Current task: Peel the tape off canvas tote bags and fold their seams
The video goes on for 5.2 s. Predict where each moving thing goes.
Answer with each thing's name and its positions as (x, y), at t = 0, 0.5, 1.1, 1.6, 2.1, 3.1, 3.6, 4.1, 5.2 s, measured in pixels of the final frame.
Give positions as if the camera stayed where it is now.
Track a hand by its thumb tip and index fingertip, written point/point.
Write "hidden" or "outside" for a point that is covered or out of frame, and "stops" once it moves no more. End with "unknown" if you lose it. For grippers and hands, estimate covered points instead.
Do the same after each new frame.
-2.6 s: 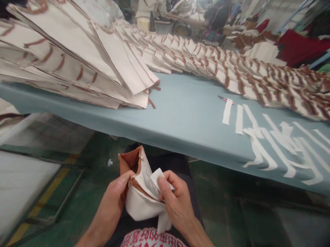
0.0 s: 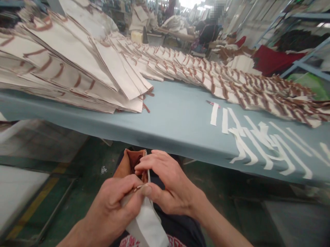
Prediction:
cream canvas tote bag with brown lining: (136, 192) (145, 185) (139, 192) (138, 188) (146, 188) (148, 187) (146, 190) (158, 175) (163, 183)
white tape strip: (151, 225) (152, 208) (147, 211) (146, 204) (150, 204) (151, 201) (147, 198) (142, 194) hidden
left hand: (147, 185)/(136, 208) (146, 179)/(129, 197) (136, 180)/(136, 194) (133, 179)/(135, 183) (133, 179)/(147, 180) (152, 174)/(130, 189) (138, 179)/(120, 195) (129, 161)/(114, 170) (166, 158)/(164, 169)
right hand: (136, 191)/(132, 177) (147, 164)/(157, 185) (135, 188)/(150, 190) (141, 184)/(148, 188) (145, 178)/(150, 184) (152, 179)/(154, 188) (164, 167)/(164, 174) (187, 168)/(194, 182) (175, 153)/(180, 161)

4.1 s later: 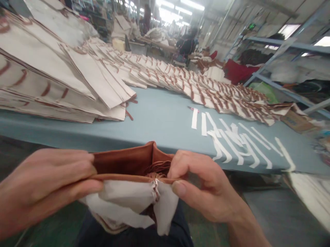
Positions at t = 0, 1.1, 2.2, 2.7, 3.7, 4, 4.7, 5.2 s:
cream canvas tote bag with brown lining: (135, 189) (143, 195) (123, 212) (121, 218) (121, 219) (122, 217) (123, 221) (131, 219)
left hand: (103, 178)/(87, 191) (145, 169)/(145, 180) (127, 179)/(134, 186) (129, 179)/(127, 189) unknown
right hand: (162, 178)/(168, 191) (155, 163)/(160, 170) (136, 182)/(144, 184) (135, 179)/(146, 184) (131, 179)/(137, 183) (131, 193)/(138, 183) (135, 189)/(145, 188) (144, 185)/(150, 187)

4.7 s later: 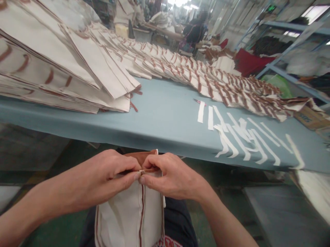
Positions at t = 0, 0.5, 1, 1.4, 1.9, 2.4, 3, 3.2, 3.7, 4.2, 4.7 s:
cream canvas tote bag with brown lining: (131, 207) (138, 206) (139, 211) (135, 209) (135, 216) (131, 214) (141, 191) (144, 195) (147, 208) (122, 201) (133, 190)
white tape strip: hidden hidden hidden hidden hidden hidden hidden hidden hidden (52, 223) (74, 218)
right hand: (142, 179)/(152, 178) (150, 175)/(157, 177) (147, 185)/(151, 185) (144, 189)/(149, 190) (141, 193)/(147, 191) (151, 193)/(152, 200) (147, 212)/(153, 217) (149, 221)/(154, 217) (141, 238)/(173, 213) (163, 172)/(180, 171) (171, 142)/(172, 144)

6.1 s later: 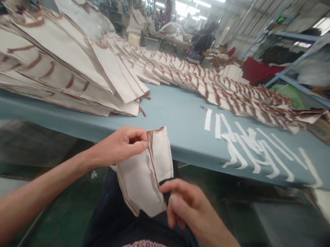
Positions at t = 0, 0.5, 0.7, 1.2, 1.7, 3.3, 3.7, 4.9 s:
cream canvas tote bag with brown lining: (144, 173) (127, 201) (144, 201) (148, 191) (166, 222) (160, 213) (155, 213) (149, 216)
left hand: (149, 146)/(137, 149) (132, 193)/(104, 195) unknown
right hand: (162, 201)/(155, 195) (154, 159)/(138, 144) (150, 163)/(140, 157) (165, 183)/(163, 194) (170, 189)/(178, 188) (157, 201)/(176, 199) (156, 187)/(166, 192) (155, 192)/(161, 197)

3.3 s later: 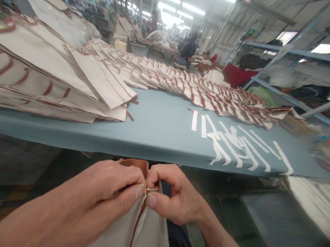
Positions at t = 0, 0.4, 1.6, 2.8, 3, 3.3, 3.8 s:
cream canvas tote bag with brown lining: (140, 216) (137, 217) (133, 222) (139, 222) (138, 224) (130, 224) (130, 227)
left hand: (136, 188)/(127, 202) (137, 194)/(124, 206) (124, 194)/(120, 204) (117, 189)/(125, 202) (125, 196)/(129, 205) (131, 188)/(111, 208) (128, 201)/(117, 205)
right hand: (135, 204)/(156, 200) (138, 191)/(148, 196) (140, 197)/(144, 201) (138, 202)/(149, 202) (139, 204)/(147, 209) (142, 204)/(140, 215) (135, 211)/(135, 221)

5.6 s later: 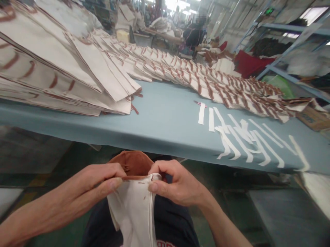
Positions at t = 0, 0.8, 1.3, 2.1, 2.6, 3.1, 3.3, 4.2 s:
cream canvas tote bag with brown lining: (135, 198) (144, 195) (142, 198) (143, 201) (142, 201) (146, 202) (146, 202) (143, 204)
left hand: (123, 178)/(120, 191) (147, 179)/(137, 191) (148, 177)/(136, 192) (149, 185)/(135, 199) (138, 183)/(131, 195) (138, 175)/(137, 188) (137, 177)/(135, 191) (135, 181)/(131, 189)
right hand: (138, 196)/(153, 189) (135, 198)/(155, 180) (141, 189)/(154, 183) (137, 191)/(154, 189) (141, 189)/(152, 191) (151, 184)/(162, 187) (151, 187)/(162, 189) (146, 187)/(159, 189)

